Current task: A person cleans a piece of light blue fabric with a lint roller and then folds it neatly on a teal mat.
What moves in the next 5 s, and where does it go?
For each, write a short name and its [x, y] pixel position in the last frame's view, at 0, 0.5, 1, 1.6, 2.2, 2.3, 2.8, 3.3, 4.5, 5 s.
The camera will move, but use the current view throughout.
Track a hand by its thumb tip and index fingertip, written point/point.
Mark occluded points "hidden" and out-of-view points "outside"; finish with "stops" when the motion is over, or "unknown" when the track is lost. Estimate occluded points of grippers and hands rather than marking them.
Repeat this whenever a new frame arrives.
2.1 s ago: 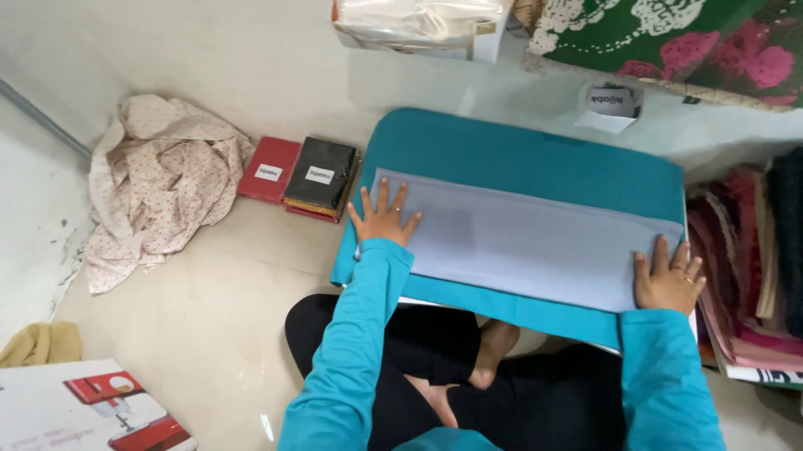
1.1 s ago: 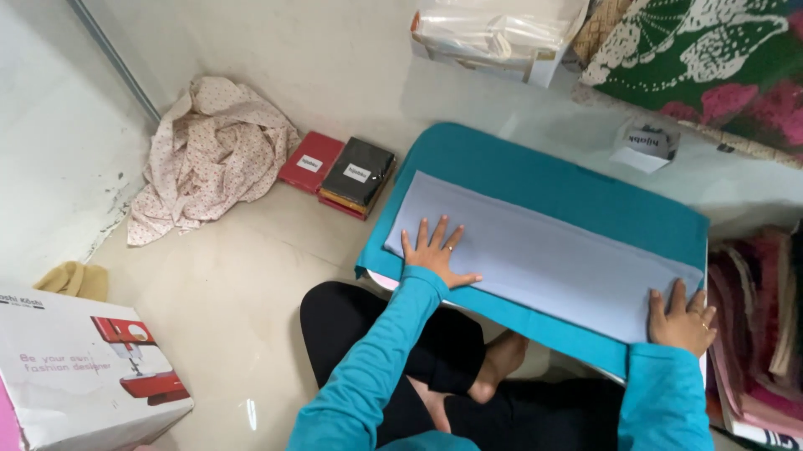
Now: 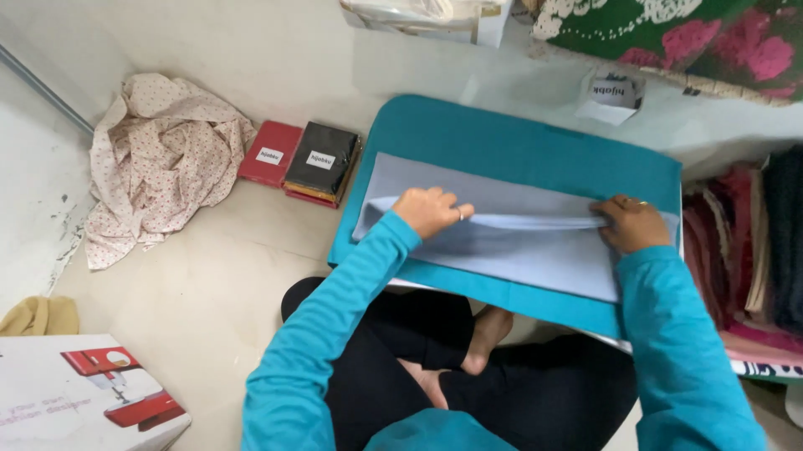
light blue fabric: [517, 228] [521, 282] [513, 266] [517, 264] [519, 264] [519, 265] [516, 261] [517, 261] [514, 230] [519, 233]
left hand: [450, 206]/[461, 207] [411, 329]/[414, 334] [395, 253]/[409, 242] [380, 233]/[381, 236] [373, 239]/[378, 240] [371, 245]/[379, 241] [367, 295]/[349, 276] [355, 337]/[344, 296] [374, 167]/[368, 168] [372, 172]/[372, 164]
right hand: [608, 229]/[596, 205] [717, 398]/[690, 370] [615, 323]/[622, 302] [667, 311]/[664, 300] [658, 313]/[662, 311] [668, 317]/[660, 311] [671, 375]/[681, 373] [646, 362]/[646, 363] [658, 236]/[664, 246] [674, 224]/[680, 230]

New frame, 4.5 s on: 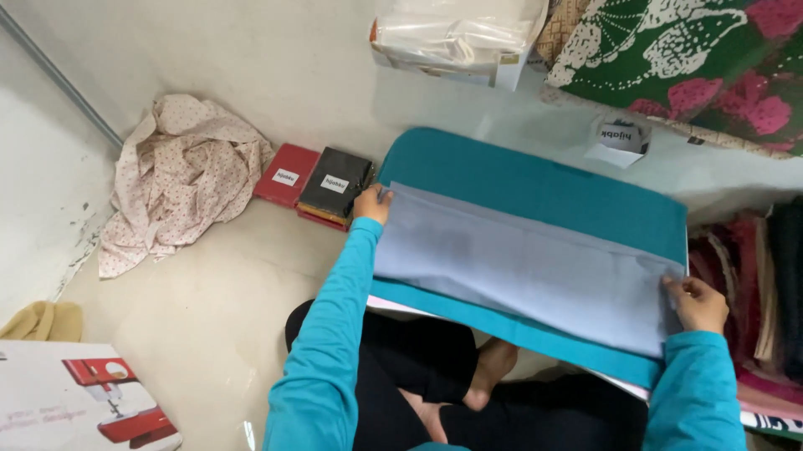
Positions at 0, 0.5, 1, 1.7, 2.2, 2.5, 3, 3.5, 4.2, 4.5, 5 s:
light blue fabric: [524, 266] [530, 270] [525, 273] [529, 274] [524, 272] [521, 275] [520, 275] [522, 273] [527, 266] [529, 278] [528, 298]
left hand: [389, 195]/[383, 195] [387, 200]/[388, 192] [390, 216]/[370, 209] [374, 249]/[366, 249] [385, 203]/[379, 195] [389, 207]/[376, 186] [506, 297]/[499, 255] [496, 235]/[504, 217] [472, 246]/[485, 244] [472, 293]/[480, 291] [448, 386]/[451, 359]
right hand: [668, 280]/[674, 291] [685, 270]/[691, 276] [675, 300]/[701, 288] [683, 327]/[688, 320] [678, 298]/[676, 279] [668, 299]/[677, 285] [551, 319]/[555, 287] [602, 270]/[600, 241] [593, 272]/[585, 248] [642, 314]/[629, 292] [628, 414]/[628, 399]

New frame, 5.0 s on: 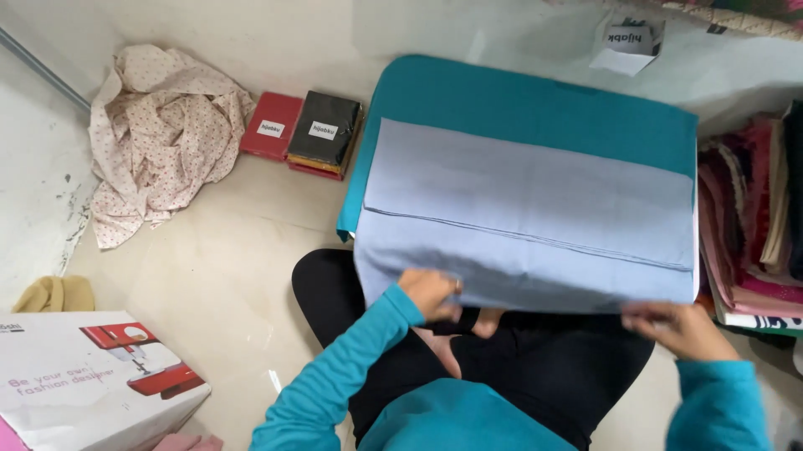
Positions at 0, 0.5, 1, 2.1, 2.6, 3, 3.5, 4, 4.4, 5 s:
left hand: [453, 316]/[454, 291] [414, 201]/[420, 198] [398, 207]/[404, 208] [422, 185]/[421, 180] [426, 164]/[404, 138] [388, 202]/[378, 192] [373, 280]/[359, 276] [380, 190]/[368, 180] [394, 151]/[382, 123] [391, 217]/[390, 205]
right hand: [630, 325]/[630, 312] [634, 250]/[623, 241] [666, 275]/[658, 259] [644, 219]/[637, 202] [561, 183]/[580, 155] [738, 296]/[744, 283] [634, 323]/[641, 316] [630, 336]/[641, 339] [629, 342]/[641, 342] [627, 353]/[637, 351]

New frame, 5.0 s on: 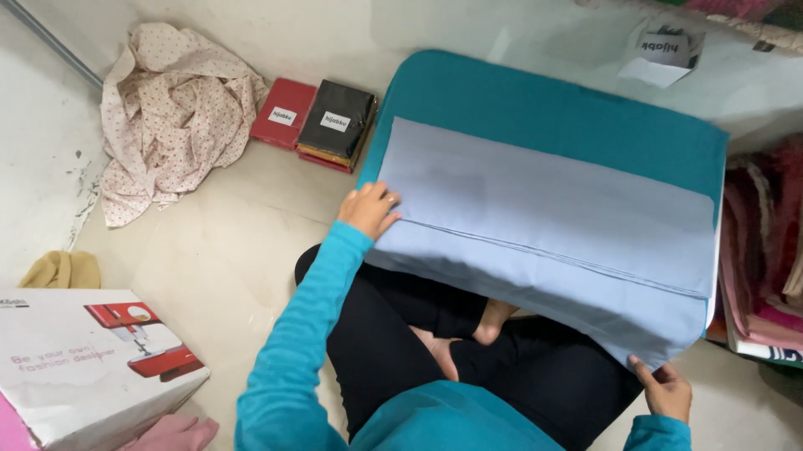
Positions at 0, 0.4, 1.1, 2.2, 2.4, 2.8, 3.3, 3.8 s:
light blue fabric: [542, 228] [536, 234] [539, 232] [532, 196] [532, 200] [534, 192] stops
left hand: [396, 214]/[395, 201] [447, 317]/[460, 289] [374, 270]/[376, 261] [396, 124]/[395, 111] [397, 125]/[387, 111] [414, 136]/[404, 110] [446, 166]/[438, 138] [415, 143]/[410, 120]
right hand: [634, 363]/[645, 361] [686, 363]/[716, 334] [716, 358]/[720, 336] [706, 187]/[712, 190] [697, 186]/[704, 193] [675, 184]/[695, 167] [561, 178]/[571, 149] [594, 217]/[606, 188]

